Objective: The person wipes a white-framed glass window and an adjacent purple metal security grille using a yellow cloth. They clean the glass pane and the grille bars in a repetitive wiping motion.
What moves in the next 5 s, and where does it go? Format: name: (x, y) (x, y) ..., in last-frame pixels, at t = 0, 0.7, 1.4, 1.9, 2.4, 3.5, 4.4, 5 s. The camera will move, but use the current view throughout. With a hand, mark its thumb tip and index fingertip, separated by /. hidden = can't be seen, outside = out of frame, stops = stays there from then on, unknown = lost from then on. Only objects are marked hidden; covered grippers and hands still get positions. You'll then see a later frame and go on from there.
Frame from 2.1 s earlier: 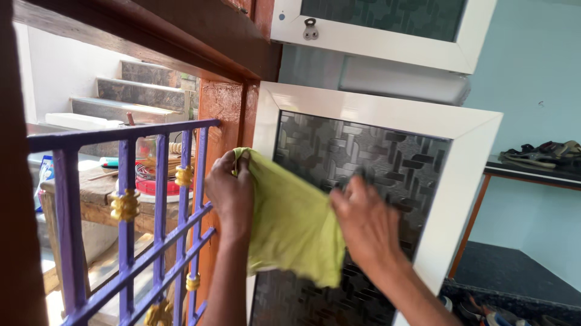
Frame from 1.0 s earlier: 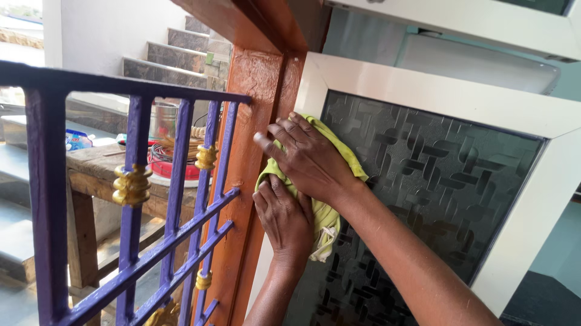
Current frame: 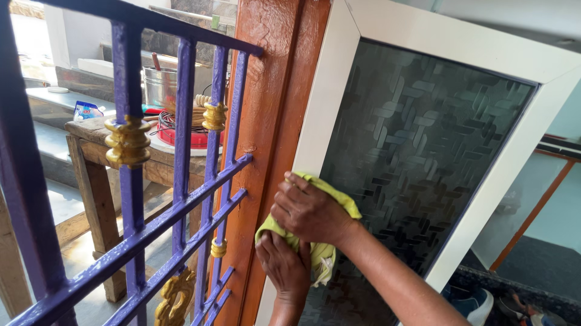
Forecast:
yellow cloth: (313, 225) (343, 227) (373, 112) (419, 113) (448, 140) (394, 244) (357, 114) (334, 138)
white-framed patterned glass window panel: (395, 195) (390, 207) (405, 196) (398, 191) (387, 191) (381, 186) (397, 200) (397, 211)
left hand: (306, 237)/(275, 227) (335, 246)/(324, 223) (375, 131)/(367, 92) (418, 132)/(421, 87) (440, 175)/(452, 134) (380, 269)/(397, 242) (353, 154)/(349, 104) (330, 171)/(304, 141)
right hand: (275, 213)/(283, 207) (346, 225)/(334, 197) (381, 105)/(386, 67) (435, 105)/(458, 72) (466, 135)/(491, 113) (395, 254)/(416, 247) (362, 115)/(387, 77) (323, 149)/(330, 108)

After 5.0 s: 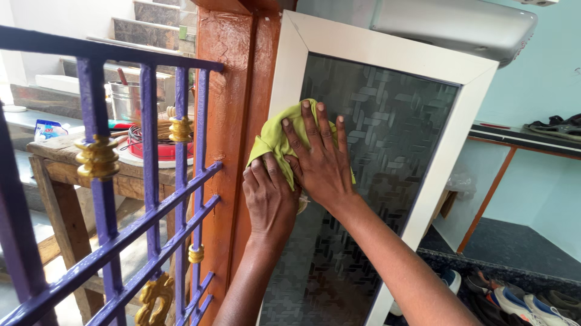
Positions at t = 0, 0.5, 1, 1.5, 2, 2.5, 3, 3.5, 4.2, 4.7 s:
yellow cloth: (292, 145) (290, 150) (278, 189) (264, 239) (273, 145) (337, 82) (406, 83) (509, 100) (473, 173) (407, 241)
white-framed patterned glass window panel: (350, 204) (356, 212) (361, 225) (364, 216) (357, 215) (370, 220) (375, 216) (378, 226) (359, 234) (358, 228)
left hand: (292, 174)/(265, 149) (292, 184)/(259, 156) (280, 221)/(248, 198) (268, 262)/(237, 245) (276, 177)/(243, 151) (328, 130)/(306, 82) (390, 149)/(380, 93) (461, 147)/(464, 83) (439, 205)/(463, 154) (372, 269)/(392, 228)
right hand: (284, 155)/(286, 119) (279, 161)/(275, 126) (258, 198)/(246, 168) (252, 239)/(244, 214) (259, 128)/(248, 107) (349, 43)/outside (457, 20)/(463, 7) outside (557, 163)/(543, 161) (476, 233)/(476, 230)

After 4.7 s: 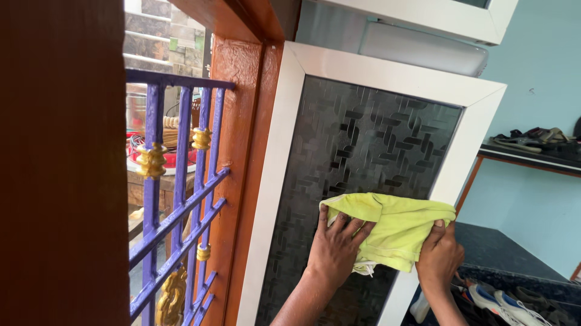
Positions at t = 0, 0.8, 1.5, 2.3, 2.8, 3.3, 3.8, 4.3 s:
yellow cloth: (386, 228) (378, 248) (420, 204) (456, 156) (435, 200) (407, 226) (414, 171) (377, 161)
white-framed patterned glass window panel: (347, 219) (347, 222) (341, 221) (353, 218) (348, 214) (348, 202) (349, 200) (341, 190)
left hand: (358, 252)/(374, 217) (334, 258)/(346, 228) (428, 247)/(414, 193) (465, 181)/(488, 122) (440, 222)/(460, 188) (418, 245)/(433, 219) (412, 195)/(435, 157) (377, 173)/(383, 140)
right hand: (439, 220)/(440, 219) (457, 252)/(444, 246) (491, 187)/(510, 162) (543, 128)/(522, 128) (487, 196)/(475, 200) (449, 239)/(441, 236) (413, 197)/(451, 202) (395, 180)/(428, 174)

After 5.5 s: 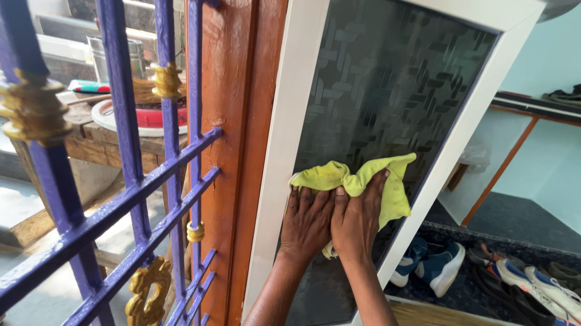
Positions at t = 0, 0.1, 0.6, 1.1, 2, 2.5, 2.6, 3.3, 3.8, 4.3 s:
yellow cloth: (356, 186) (353, 196) (353, 237) (355, 254) (289, 243) (284, 246) (282, 246) (267, 289) outside outside
white-framed patterned glass window panel: (365, 145) (366, 143) (366, 139) (361, 143) (369, 145) (378, 146) (382, 145) (378, 149) (375, 156) (360, 170)
left hand: (333, 210)/(333, 182) (331, 218)/(330, 193) (336, 264)/(338, 237) (333, 285)/(340, 257) (278, 278)/(259, 256) (272, 290)/(248, 266) (270, 290)/(245, 267) (265, 303)/(238, 284) outside outside
right hand: (341, 189)/(366, 169) (335, 197)/(356, 176) (352, 233)/(379, 218) (355, 251)/(376, 237) (282, 259)/(286, 231) (273, 269)/(280, 240) (272, 271)/(279, 238) (294, 310)/(277, 289) outside outside

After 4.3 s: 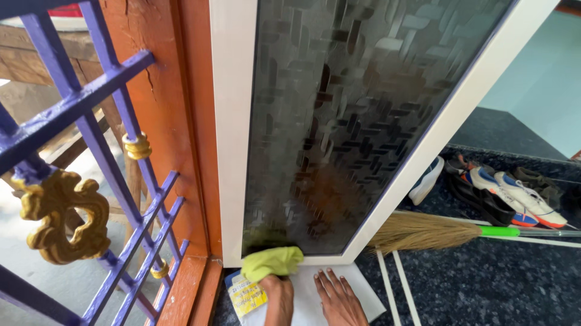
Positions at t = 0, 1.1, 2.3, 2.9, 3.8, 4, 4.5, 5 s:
yellow cloth: (271, 263) (328, 274) (303, 153) outside outside outside outside outside
white-framed patterned glass window panel: (345, 77) (338, 83) (370, 8) (365, 47) (371, 77) (351, 75) (361, 83) (380, 84)
left hand: (259, 258)/(266, 251) (329, 277)/(323, 264) (264, 181)/(274, 171) (232, 112)/(160, 84) (207, 115)/(154, 84) (205, 113)/(153, 83) (205, 114)/(154, 79) unknown
right hand: (322, 299)/(319, 276) (352, 274)/(356, 276) (295, 154)/(328, 111) outside outside outside unknown

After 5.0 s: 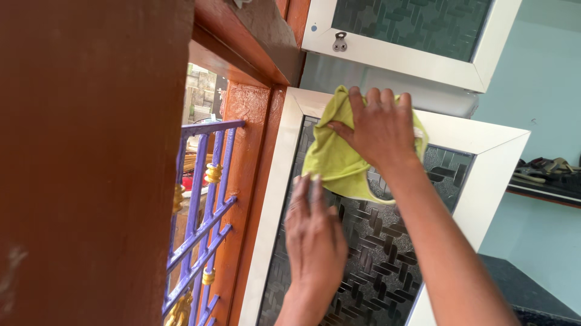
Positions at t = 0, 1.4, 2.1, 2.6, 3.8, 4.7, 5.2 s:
yellow cloth: (359, 147) (456, 167) (367, 177) (381, 204) (326, 251) (371, 262) (322, 233)
white-framed patterned glass window panel: (359, 258) (369, 238) (360, 234) (359, 235) (351, 235) (344, 227) (339, 219)
left hand: (329, 212)/(311, 179) (404, 118)/(396, 110) (393, 113)/(396, 106) (399, 116)/(392, 104) (285, 200)/(298, 165) (287, 198)/(302, 173) (288, 208)/(300, 188)
right hand: (330, 126)/(358, 90) (473, 144)/(495, 120) (344, 163)/(363, 146) (362, 202)/(373, 174) (302, 248)/(304, 243) (360, 253)/(377, 240) (300, 234)/(315, 213)

